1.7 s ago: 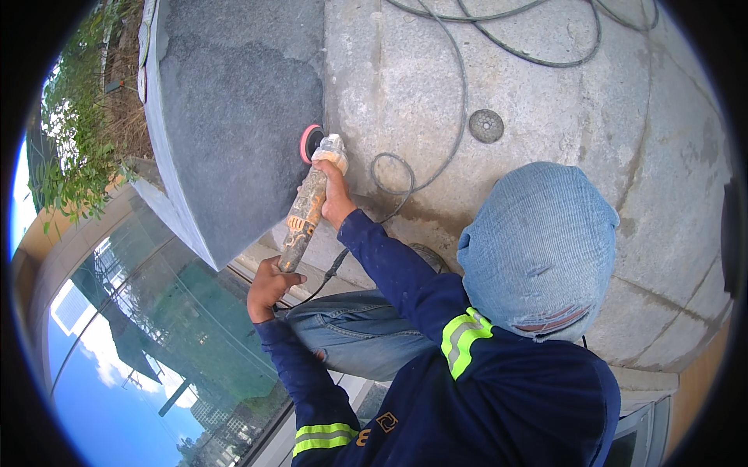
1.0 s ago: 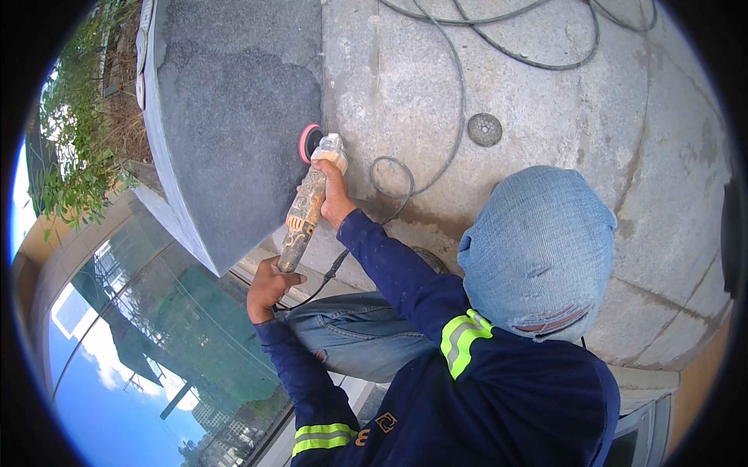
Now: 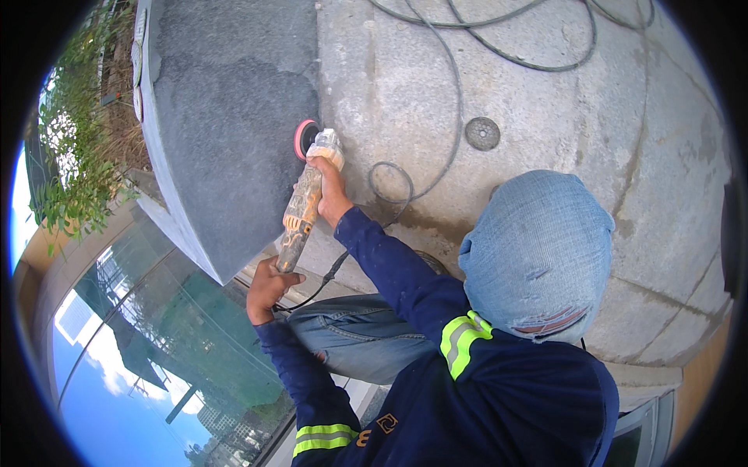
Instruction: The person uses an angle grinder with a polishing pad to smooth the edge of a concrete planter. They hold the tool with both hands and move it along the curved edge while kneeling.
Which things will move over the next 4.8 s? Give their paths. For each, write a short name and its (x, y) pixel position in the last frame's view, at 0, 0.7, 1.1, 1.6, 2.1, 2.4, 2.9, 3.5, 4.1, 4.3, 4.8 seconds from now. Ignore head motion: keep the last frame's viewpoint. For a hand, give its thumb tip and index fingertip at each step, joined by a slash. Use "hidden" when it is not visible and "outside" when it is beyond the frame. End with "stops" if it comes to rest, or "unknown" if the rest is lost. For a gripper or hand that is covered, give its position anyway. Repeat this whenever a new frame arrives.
orange angle grinder with pink polishing pad: (305, 197) (308, 217) (302, 209) (295, 189) (292, 175) (290, 162) (291, 172) (299, 203) (300, 201) (305, 210) (307, 204)
left hand: (302, 280)/(295, 271) (304, 292)/(298, 288) (289, 268)/(286, 278) (281, 245)/(280, 253) (276, 234)/(275, 243) (272, 221)/(271, 234) (273, 229)/(272, 242) (287, 261)/(285, 269) (290, 259)/(288, 266) (297, 268)/(294, 275) (302, 262)/(297, 271)
right hand: (311, 160)/(309, 163) (315, 180)/(313, 181) (309, 172)/(307, 175) (309, 149)/(308, 153) (303, 135)/(304, 139) (302, 123)/(303, 125) (302, 133)/(303, 136) (309, 166)/(308, 169) (309, 162)/(308, 164) (313, 172)/(310, 174) (316, 164)/(313, 169)

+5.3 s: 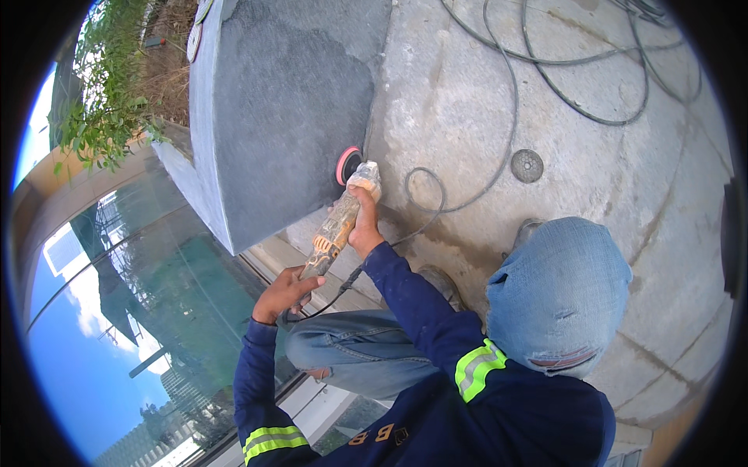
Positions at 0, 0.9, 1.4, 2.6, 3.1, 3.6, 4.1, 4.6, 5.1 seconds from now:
orange angle grinder with pink polishing pad: (338, 223) (340, 230) (336, 232) (340, 227) (348, 218) (348, 227) (349, 233) (348, 235) (346, 239)
left hand: (324, 279)/(318, 283) (326, 285)/(321, 288) (323, 291)/(321, 288) (330, 286)/(322, 276) (339, 279)/(333, 266) (340, 286)/(332, 272) (341, 292)/(334, 278) (341, 292)/(331, 278) (338, 295)/(327, 283)
right hand: (353, 186)/(349, 189) (354, 194)/(348, 194) (349, 197)/(345, 196) (349, 193)/(347, 190) (356, 184)/(353, 182) (355, 195)/(352, 193) (356, 203)/(353, 200) (356, 205)/(353, 201) (351, 210)/(350, 207)

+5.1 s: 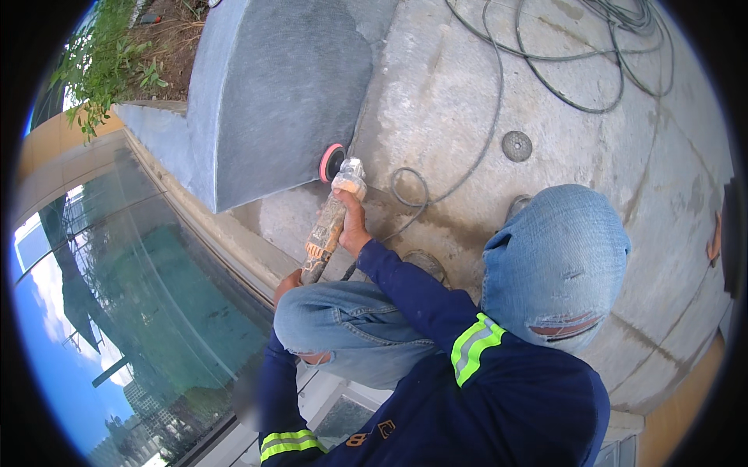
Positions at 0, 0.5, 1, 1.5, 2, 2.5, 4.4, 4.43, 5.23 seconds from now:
orange angle grinder with pink polishing pad: (328, 223) (330, 218) (332, 213) (328, 220) (314, 230) (319, 220) (334, 230) stops
left hand: (318, 284)/(305, 272) (318, 280)/(306, 265) (319, 279)/(310, 263) (317, 284)/(307, 267) (304, 297)/(289, 281) (307, 287)/(299, 271) (322, 292)/(315, 279) stops
right hand: (337, 191)/(334, 190) (342, 183)/(338, 184) (344, 178)/(339, 178) (339, 184)/(335, 184) (320, 196)/(318, 195) (328, 188)/(326, 186) (342, 198)/(337, 197) stops

